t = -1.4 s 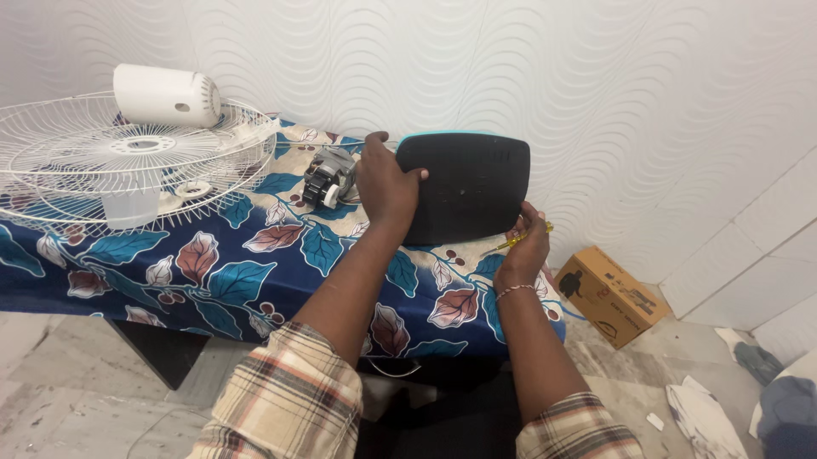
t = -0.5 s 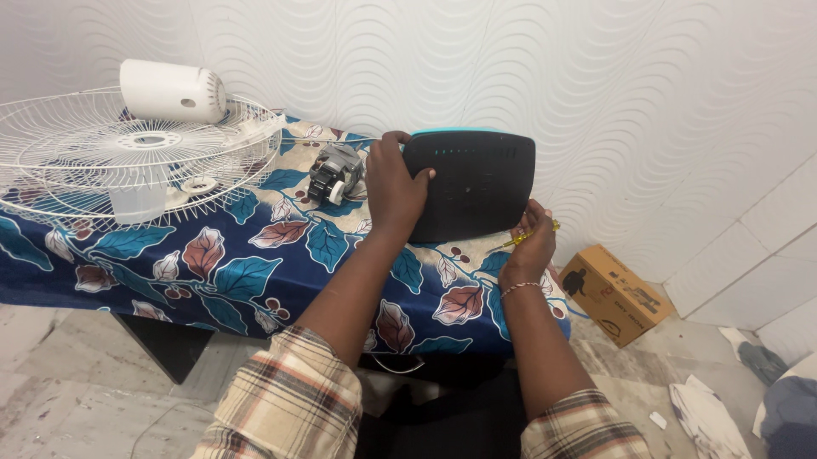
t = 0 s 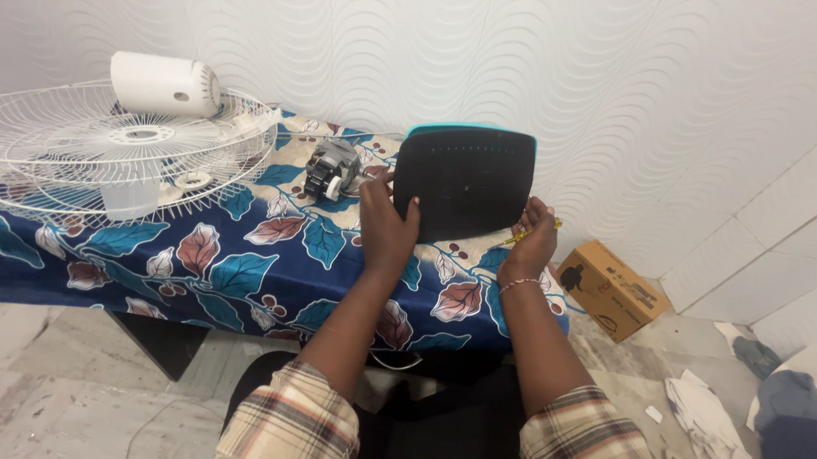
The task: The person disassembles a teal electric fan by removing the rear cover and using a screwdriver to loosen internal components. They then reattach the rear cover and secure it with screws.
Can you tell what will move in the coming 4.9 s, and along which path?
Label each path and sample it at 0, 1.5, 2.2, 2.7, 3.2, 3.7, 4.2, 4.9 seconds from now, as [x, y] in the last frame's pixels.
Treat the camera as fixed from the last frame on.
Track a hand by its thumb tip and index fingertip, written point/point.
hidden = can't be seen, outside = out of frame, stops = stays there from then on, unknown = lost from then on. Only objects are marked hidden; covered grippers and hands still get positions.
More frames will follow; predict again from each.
black plastic cover plate: [465, 186] [227, 140] [207, 127] stops
teal fan base: [457, 126] [471, 178] [471, 178] [474, 176] stops
yellow screwdriver: [522, 235] [515, 229] [512, 231] [507, 227] [499, 224] [497, 221] [498, 227] [470, 223]
left hand: [415, 200]/[393, 175] [211, 158]/[198, 168] [270, 169]/[260, 162] [417, 208]/[395, 180] [430, 210]/[404, 179] [439, 215]/[402, 179] [434, 213]/[408, 178] [430, 207]/[407, 183]
right hand: [551, 208]/[531, 196] [544, 203]/[512, 202] [542, 202]/[510, 202] [540, 198]/[504, 200] [524, 194]/[490, 208] [523, 188]/[488, 204] [522, 188]/[488, 205] [475, 218]/[471, 214]

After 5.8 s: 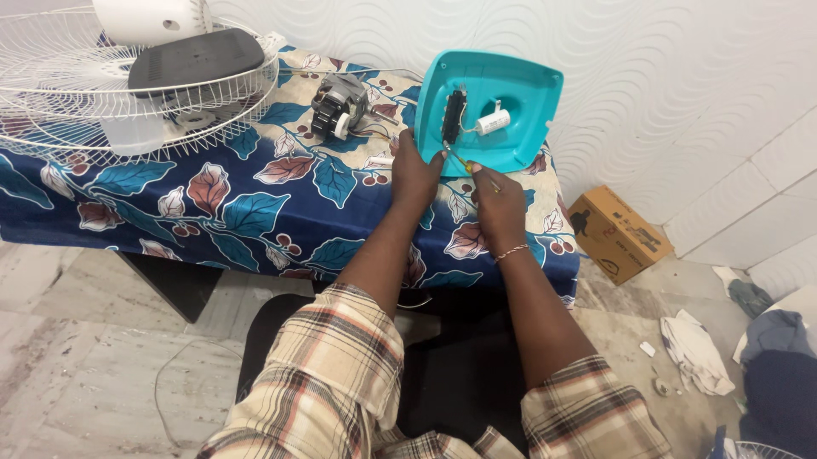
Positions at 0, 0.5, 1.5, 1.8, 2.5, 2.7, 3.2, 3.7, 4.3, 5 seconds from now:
left hand: [444, 153]/[418, 131] [443, 152]/[417, 133] [428, 152]/[408, 128] [429, 151]/[411, 128] [427, 156]/[413, 131] stops
right hand: [474, 166]/[469, 168] [455, 177]/[464, 192] [453, 182]/[464, 165] [467, 166]/[455, 191] [465, 166]/[477, 176] [466, 164]/[478, 175] [458, 176]/[472, 174] [478, 160]/[462, 177] [470, 179]/[475, 163] [477, 158]/[481, 155]

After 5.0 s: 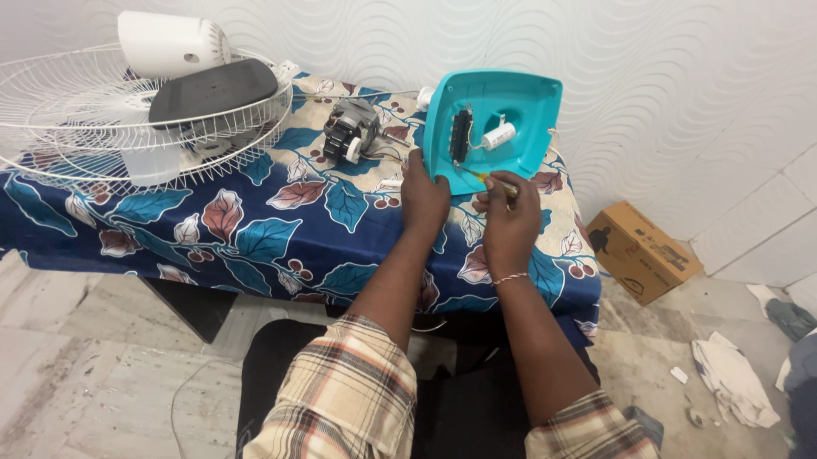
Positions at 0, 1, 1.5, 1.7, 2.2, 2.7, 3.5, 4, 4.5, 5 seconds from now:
yellow screwdriver: [486, 180] [486, 188] [474, 191] [478, 195] [474, 188] [475, 193] [481, 197] [481, 190] [477, 193] [488, 185]
right hand: [489, 181]/[493, 177] [499, 183]/[489, 194] [473, 192]/[480, 186] [472, 191]/[475, 186] [482, 191]/[471, 205] [473, 200]/[481, 191] [468, 199]/[469, 197] [493, 186]/[487, 196] [472, 197]/[482, 192] [507, 180]/[497, 174]

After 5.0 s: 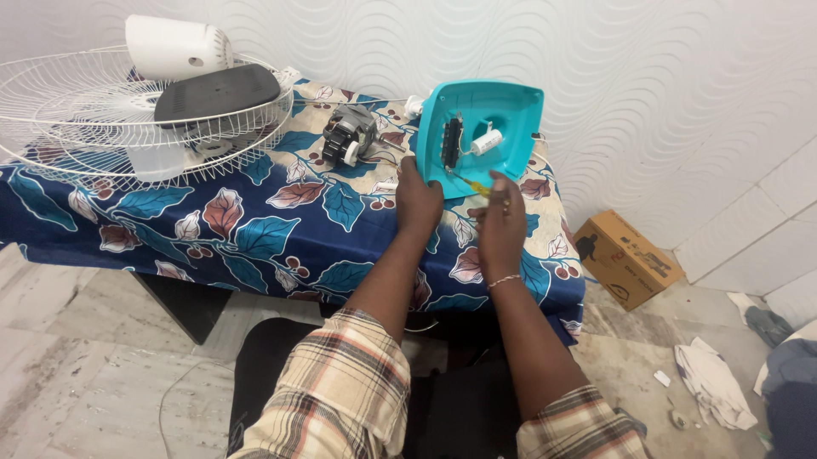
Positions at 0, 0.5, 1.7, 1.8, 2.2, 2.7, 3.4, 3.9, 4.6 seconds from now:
right hand: [498, 184]/[489, 179] [477, 195]/[478, 192] [477, 190]/[486, 187] [482, 195]/[493, 185] [471, 199]/[476, 189] [479, 201]/[481, 183] [477, 205]/[481, 184] [490, 201]/[485, 189] [490, 192]/[507, 178]

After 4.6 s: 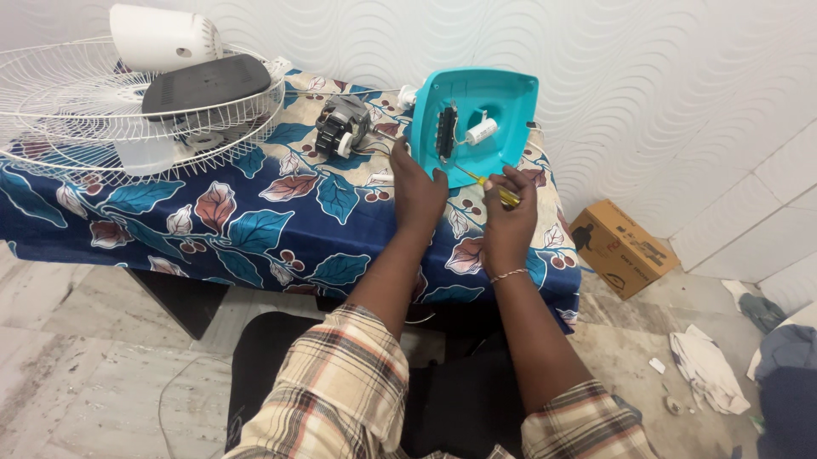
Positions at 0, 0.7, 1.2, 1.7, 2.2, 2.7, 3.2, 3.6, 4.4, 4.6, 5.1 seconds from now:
yellow screwdriver: [486, 184] [489, 186] [511, 183] [509, 182] [504, 182] [502, 183] [501, 185] [500, 186] [497, 189] stops
left hand: [438, 170]/[404, 140] [450, 173]/[444, 157] [435, 169]/[436, 148] [481, 206]/[481, 173] [480, 212]/[472, 193] [470, 205]/[467, 190] [467, 205]/[475, 201] [382, 200]/[388, 197] [409, 153]/[399, 122] [447, 119]/[432, 75] [477, 95]/[496, 58]
right hand: [486, 184]/[503, 169] [490, 184]/[501, 177] [520, 180]/[529, 177] [520, 182]/[528, 178] [517, 180]/[523, 177] [513, 182]/[521, 178] [514, 184]/[521, 179] [514, 184]/[521, 180] [509, 187]/[515, 183] stops

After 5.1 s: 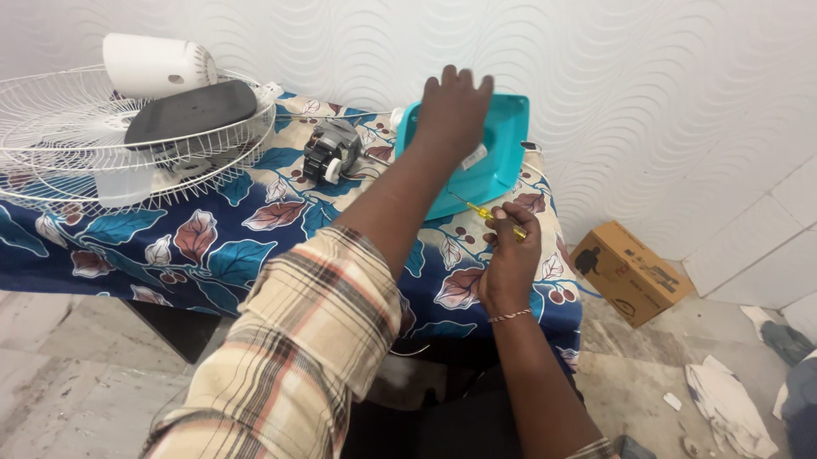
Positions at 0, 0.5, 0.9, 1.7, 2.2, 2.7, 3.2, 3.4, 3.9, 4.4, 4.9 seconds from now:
teal fan base: [470, 153] [455, 151] [452, 146] [454, 149] stops
yellow screwdriver: [486, 214] [497, 209] [501, 211] [488, 164] [480, 158] stops
left hand: [467, 116]/[486, 78] [453, 143]/[447, 86] [452, 136]/[428, 89] [453, 134]/[433, 95] [452, 134]/[433, 95] [451, 133]/[433, 95] [451, 134]/[441, 91] stops
right hand: [499, 214]/[506, 208] [516, 210]/[506, 203] [520, 210]/[513, 204] [500, 167]/[497, 160] [483, 170]/[482, 162] [490, 165]/[479, 166] [492, 163]/[485, 180] [491, 162]/[485, 177] [492, 164]/[488, 179] [493, 165]/[487, 177] [487, 151]/[465, 162]

